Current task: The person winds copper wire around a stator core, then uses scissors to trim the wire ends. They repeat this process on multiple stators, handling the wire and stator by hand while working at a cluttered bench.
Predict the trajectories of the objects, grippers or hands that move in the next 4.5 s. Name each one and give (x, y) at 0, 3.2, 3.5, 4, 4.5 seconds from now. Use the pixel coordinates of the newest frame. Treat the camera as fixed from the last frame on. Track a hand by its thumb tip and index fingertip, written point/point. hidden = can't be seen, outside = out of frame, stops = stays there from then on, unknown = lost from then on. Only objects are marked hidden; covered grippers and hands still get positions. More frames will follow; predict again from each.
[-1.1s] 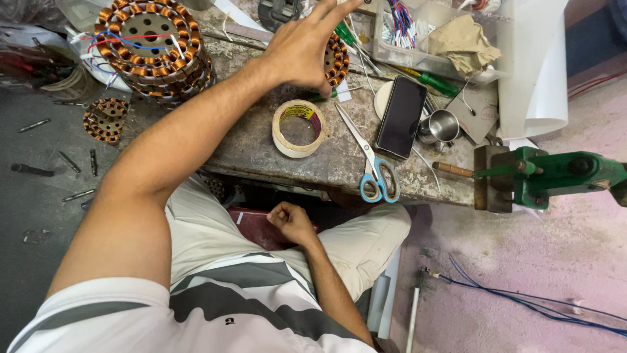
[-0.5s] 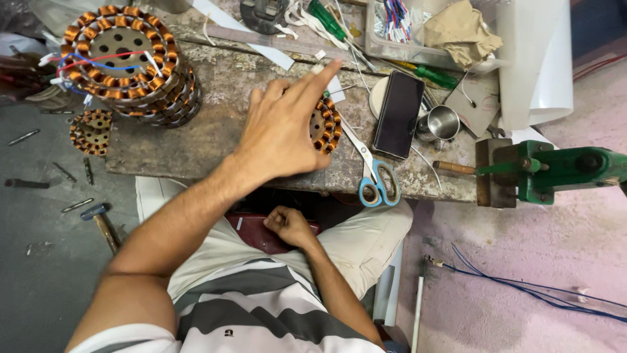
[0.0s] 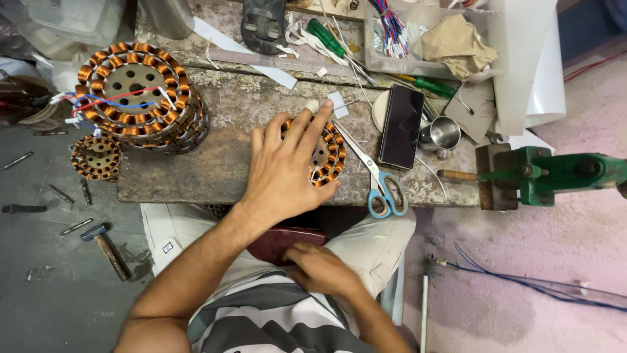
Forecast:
copper-wound stator: (315, 152) (307, 155) (306, 155) stops
red, blue and black lead wires with connector: hidden hidden hidden (394, 45) (426, 56)
left hand: (335, 185)/(325, 102) (310, 194)/(290, 120) (309, 195)/(289, 121) (310, 198)/(290, 123) (311, 212)/(291, 130)
right hand: (289, 277)/(287, 261) (420, 63)/(378, 24) (438, 64)/(393, 25) (450, 84)/(391, 32) (455, 87)/(428, 12)

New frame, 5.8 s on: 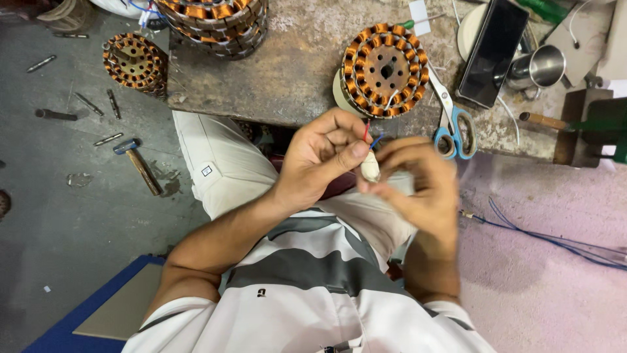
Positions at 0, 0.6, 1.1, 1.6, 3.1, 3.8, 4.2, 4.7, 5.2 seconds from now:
red, blue and black lead wires with connector: (370, 139) (373, 147) (338, 158) (344, 162) (373, 81) (378, 88) (377, 91) (374, 97) (372, 95)
left hand: (359, 147)/(365, 140) (369, 164)/(370, 155) (367, 161)/(353, 113) (370, 166)/(372, 160) (382, 69)/(383, 62) (386, 91)/(387, 83) (384, 93)/(387, 85) (390, 96)/(389, 87) (389, 95)/(389, 86)
right hand: (369, 185)/(386, 164) (387, 141)/(396, 131) (392, 159)/(386, 150) (380, 160)/(393, 161) (417, 81)/(420, 70) (403, 82)/(410, 74) (401, 84)/(408, 76) stops

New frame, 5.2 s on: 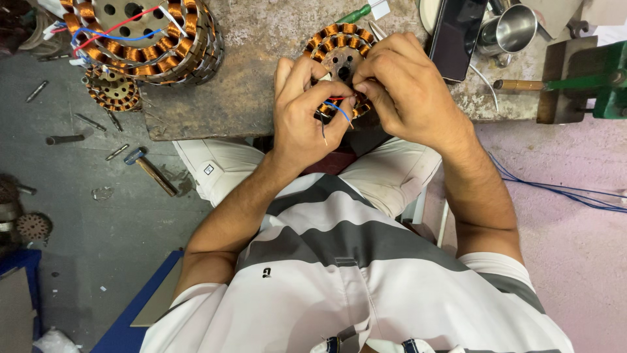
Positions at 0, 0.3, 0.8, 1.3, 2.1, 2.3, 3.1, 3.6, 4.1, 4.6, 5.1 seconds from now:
copper-wound stator: (343, 67) (342, 66) (333, 67) (328, 68) (326, 71) (325, 72) stops
red, blue and black lead wires with connector: (333, 104) (337, 104) (333, 112) (327, 114) (323, 113) (324, 114) (324, 117) (322, 118) (320, 122) stops
left hand: (351, 100)/(348, 92) (355, 109)/(350, 97) (350, 103)/(345, 91) (343, 100)/(337, 89) (342, 104)/(338, 97) (341, 107)/(337, 96) (341, 106)/(337, 96) stops
right hand: (360, 86)/(362, 82) (358, 84)/(361, 81) (358, 75)/(361, 70) (365, 109)/(352, 97) (367, 105)/(360, 93) (371, 110)/(353, 97) (354, 90)/(363, 91) (356, 110)/(352, 104) (350, 86)/(357, 80) (353, 99)/(358, 97) (355, 115)/(357, 109)

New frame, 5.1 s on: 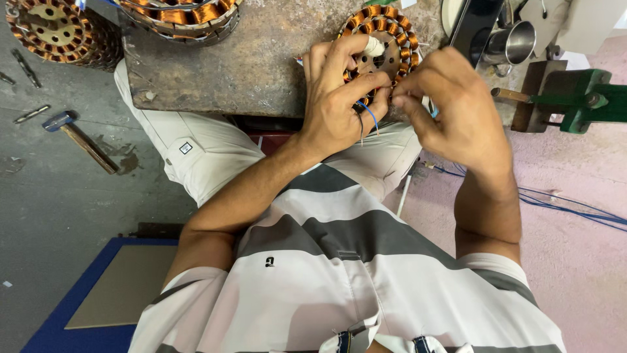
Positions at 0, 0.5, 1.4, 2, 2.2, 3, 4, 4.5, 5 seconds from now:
right hand: (400, 102)/(406, 96) (399, 104)/(405, 96) (400, 87)/(410, 85) (402, 103)/(407, 99) (402, 80)/(412, 78) (399, 103)/(405, 97) (401, 95)/(407, 93) (400, 83)/(411, 77) (404, 94)/(408, 90)

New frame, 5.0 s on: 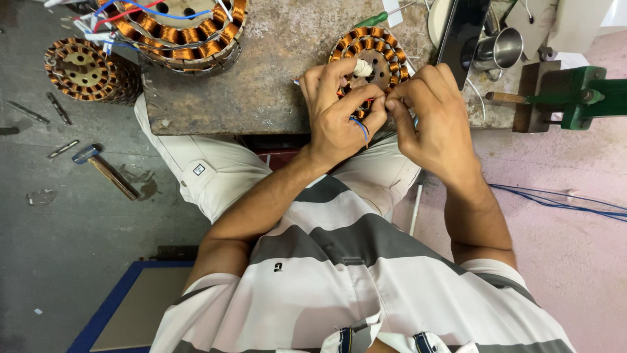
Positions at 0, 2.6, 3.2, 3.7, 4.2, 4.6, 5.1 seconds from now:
copper-wound stator: (368, 69) hidden hidden (388, 105) (380, 97) (377, 91) (381, 92)
red, blue and black lead wires with connector: (358, 121) hidden hidden (358, 121) (362, 129) (370, 133) (365, 131)
blue-handled scissors: (413, 114) (405, 158) (405, 155) (416, 118) (418, 146) stops
right hand: (392, 103)/(396, 99) (431, 195)/(408, 182) (428, 187)/(410, 172) (417, 138)/(433, 128) (401, 110)/(396, 111) (393, 112)/(390, 109) (396, 115)/(400, 109)

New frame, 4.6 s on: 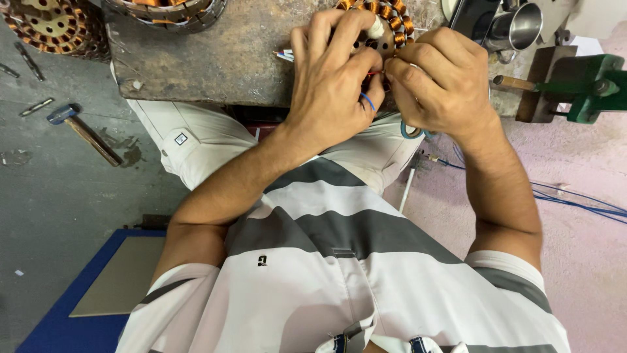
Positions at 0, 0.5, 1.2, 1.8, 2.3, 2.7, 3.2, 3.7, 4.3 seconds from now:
copper-wound stator: (377, 35) (381, 36) (387, 41) (408, 46) (440, 46) stops
red, blue and black lead wires with connector: (366, 95) (360, 92) (364, 91) (345, 93) (432, 5) outside (422, 35) (444, 25) (424, 34)
left hand: (376, 81)/(370, 72) (380, 77)/(381, 66) (388, 79)/(389, 57) (347, 94)/(354, 23) outside outside (441, 15)/outside (439, 8)/outside outside
right hand: (396, 69)/(392, 63) (399, 73)/(404, 66) (408, 73)/(415, 56) (376, 107)/outside (439, 38)/(453, 14) outside outside/(478, 8) (475, 17)/(491, 14) (421, 69)/(433, 68)

